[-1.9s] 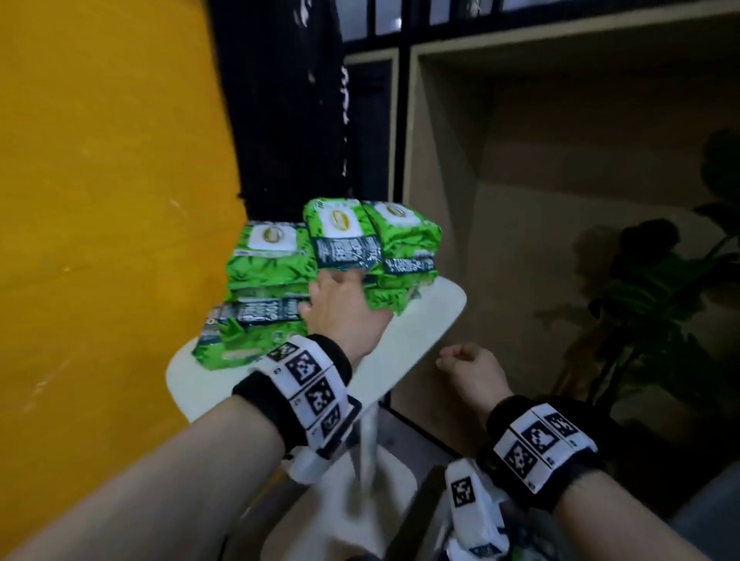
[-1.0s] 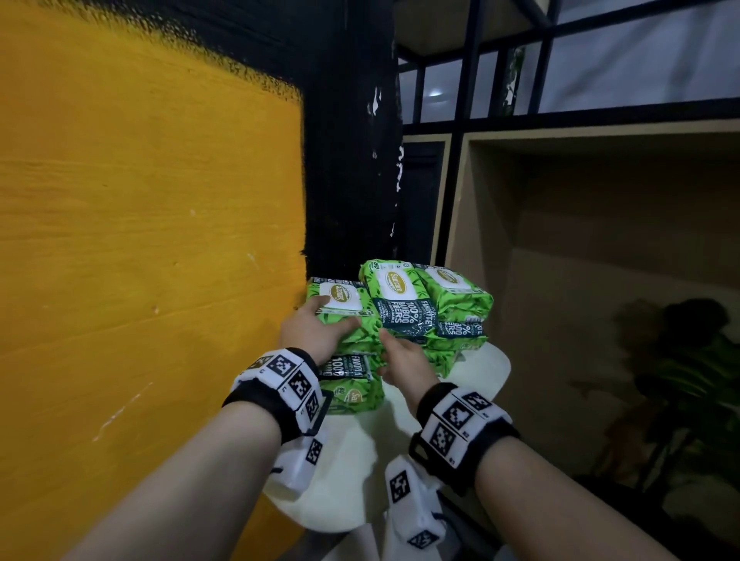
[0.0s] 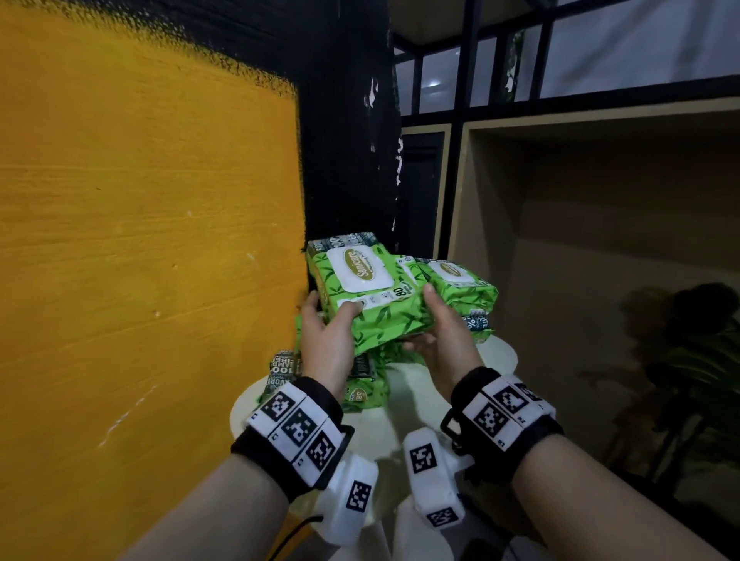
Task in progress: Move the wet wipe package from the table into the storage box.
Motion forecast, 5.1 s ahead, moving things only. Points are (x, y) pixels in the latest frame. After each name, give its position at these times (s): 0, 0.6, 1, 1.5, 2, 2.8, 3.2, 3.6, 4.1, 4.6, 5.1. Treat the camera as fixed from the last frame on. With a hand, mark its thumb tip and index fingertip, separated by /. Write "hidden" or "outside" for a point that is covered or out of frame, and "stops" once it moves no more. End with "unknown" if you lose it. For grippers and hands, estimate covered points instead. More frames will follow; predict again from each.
green wet wipe pack: (365, 289) (664, 461) outside outside outside outside stops
green wet wipe pack: (365, 376) (365, 376) (365, 376) (365, 376) (365, 376) (365, 376) (365, 376) (336, 349) (332, 352) (378, 342) (601, 473)
left hand: (358, 301)/(320, 282) (647, 485)/(589, 431) outside/(531, 560) outside outside (543, 499)/(521, 463) (451, 413)/(444, 359) (347, 350)/(301, 347) (327, 360)/(314, 367) (379, 384)/(345, 374) (582, 453)/(516, 361)
right hand: (418, 284)/(403, 298) (663, 481)/(646, 479) outside outside outside outside/(663, 556) (552, 419)/(548, 423) (395, 392)/(392, 396) (359, 370)/(361, 375) (405, 368)/(428, 349) (637, 435)/(654, 395)

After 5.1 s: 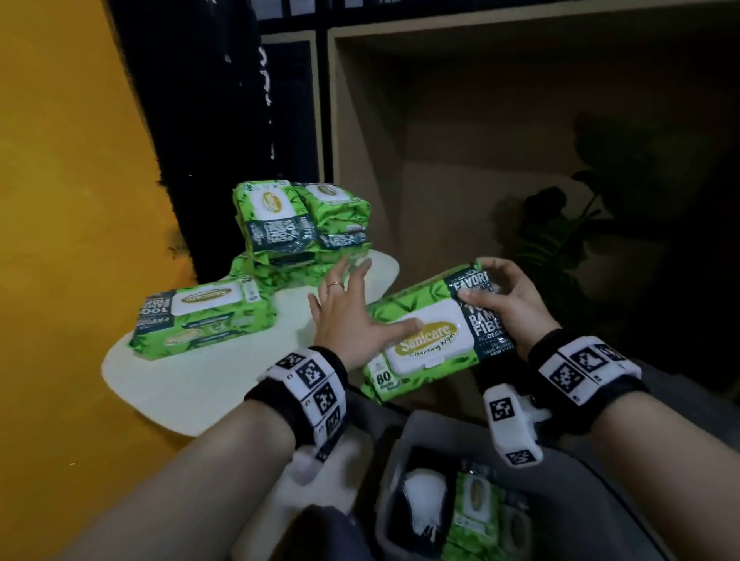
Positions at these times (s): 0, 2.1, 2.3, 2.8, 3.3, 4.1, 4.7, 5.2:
green wet wipe pack: (435, 331) (524, 532) stops
green wet wipe pack: (203, 316) (203, 316) (203, 316) (203, 316) (230, 314) (229, 333) (282, 345) (463, 400)
left hand: (420, 318)/(373, 258) (424, 472)/(406, 450) (426, 432)/(413, 414) (382, 325)/(381, 300) (229, 313)/(198, 281) (215, 351)/(186, 304) (272, 375)/(257, 309) (426, 417)/(475, 352)
right hand: (460, 297)/(473, 265) (525, 525)/(539, 519) (527, 479)/(533, 466) (449, 325)/(444, 317) (294, 334)/(291, 333) (252, 367)/(278, 332) (346, 336)/(347, 345) (488, 405)/(481, 377)

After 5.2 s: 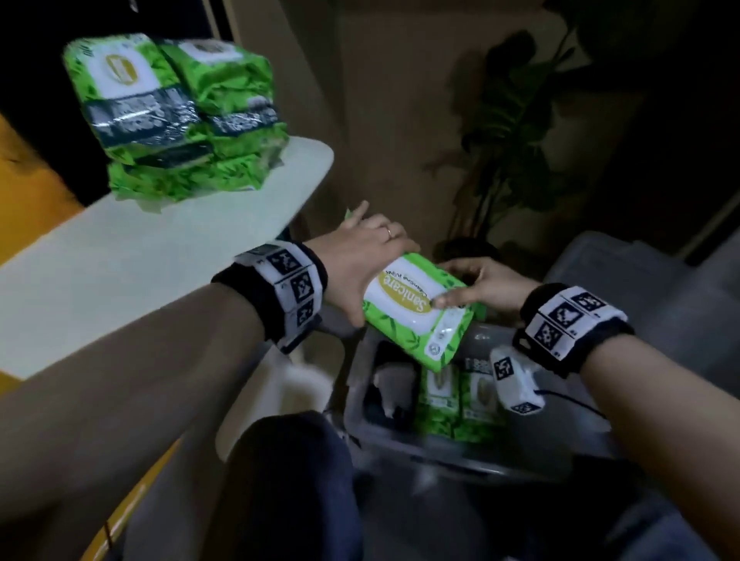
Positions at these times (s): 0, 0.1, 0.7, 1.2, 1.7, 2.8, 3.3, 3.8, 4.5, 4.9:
green wet wipe pack: (407, 298) (441, 317) (525, 374) (524, 378) (517, 402) (512, 389) stops
green wet wipe pack: (129, 93) (129, 93) (129, 93) (129, 93) (129, 93) (129, 93) (129, 93) (136, 94) (123, 114) (124, 121)
green wet wipe pack: (222, 73) (222, 73) (222, 73) (222, 73) (222, 73) (222, 73) (222, 73) (222, 73) (209, 67) (205, 65)
left hand: (362, 324)/(416, 243) (393, 334)/(449, 264) (394, 360)/(381, 330) (371, 357)/(359, 342) (365, 359)/(361, 358) (384, 284)/(374, 272) (242, 94)/(208, 69) (133, 88)/(135, 143) (112, 130)/(122, 137) (107, 131)/(125, 144)
right hand: (434, 301)/(426, 271) (448, 331)/(442, 302) (520, 379)/(537, 388) (523, 398)/(548, 391) (500, 412)/(511, 413) (478, 319)/(483, 315) (350, 146)/(341, 133) (279, 174)/(268, 169) (212, 23)/(261, 86) (211, 63)/(250, 87)

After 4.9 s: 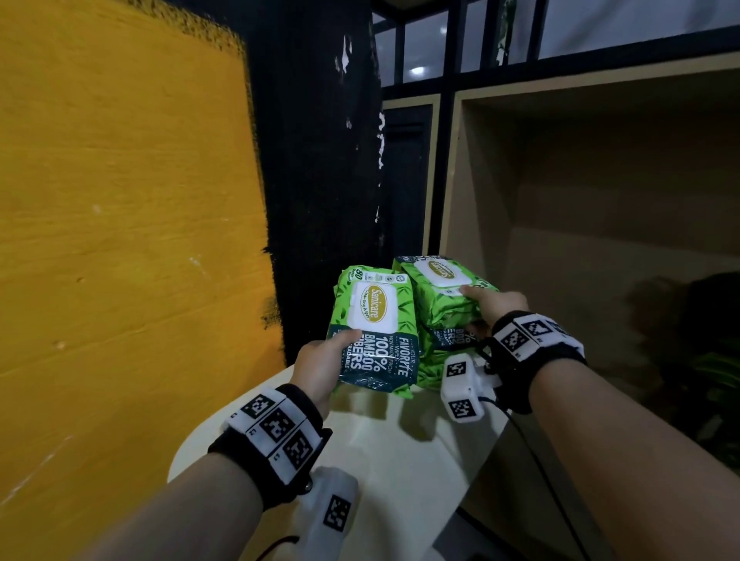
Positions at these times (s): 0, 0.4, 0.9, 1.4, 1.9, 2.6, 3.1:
green wet wipe pack: (375, 327) (369, 328) (427, 316) (621, 450) outside outside outside
green wet wipe pack: (445, 288) (445, 295) (575, 341) outside outside outside outside
left hand: (361, 334)/(362, 340) (351, 334)/(354, 338) (405, 317)/(408, 318) (591, 442)/(578, 446) outside outside outside
right hand: (451, 288)/(471, 305) (456, 294)/(472, 304) (615, 352)/(596, 349) outside outside outside outside

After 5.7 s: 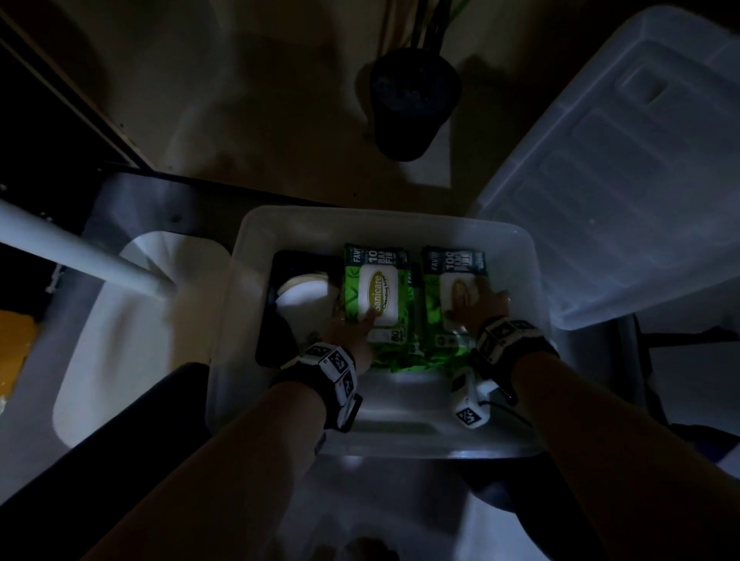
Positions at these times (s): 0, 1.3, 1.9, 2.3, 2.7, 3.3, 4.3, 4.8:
green wet wipe pack: hidden hidden hidden hidden hidden hidden (367, 277) (385, 279)
green wet wipe pack: hidden hidden hidden hidden hidden hidden (519, 296) (498, 292)

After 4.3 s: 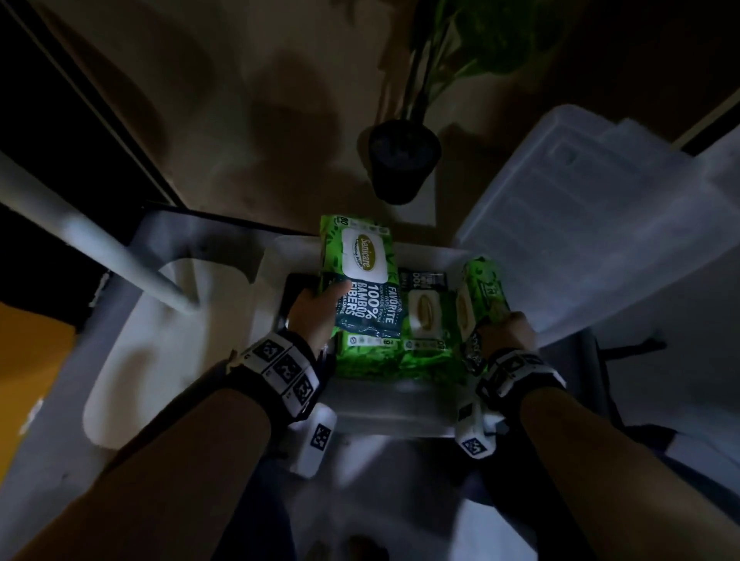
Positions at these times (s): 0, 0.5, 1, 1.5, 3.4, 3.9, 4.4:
green wet wipe pack: (362, 275) (374, 279) (377, 283) (384, 288) hidden (236, 411) hidden
green wet wipe pack: (482, 307) (468, 305) (469, 301) hidden (473, 324) hidden hidden
left hand: (352, 279)/(341, 287) (364, 281)/(355, 286) (365, 290)/(371, 292) (368, 301)/(372, 297) unknown
right hand: (484, 328)/(505, 325) (473, 324)/(480, 314) (455, 311)/(477, 306) (406, 252)/(417, 241) unknown

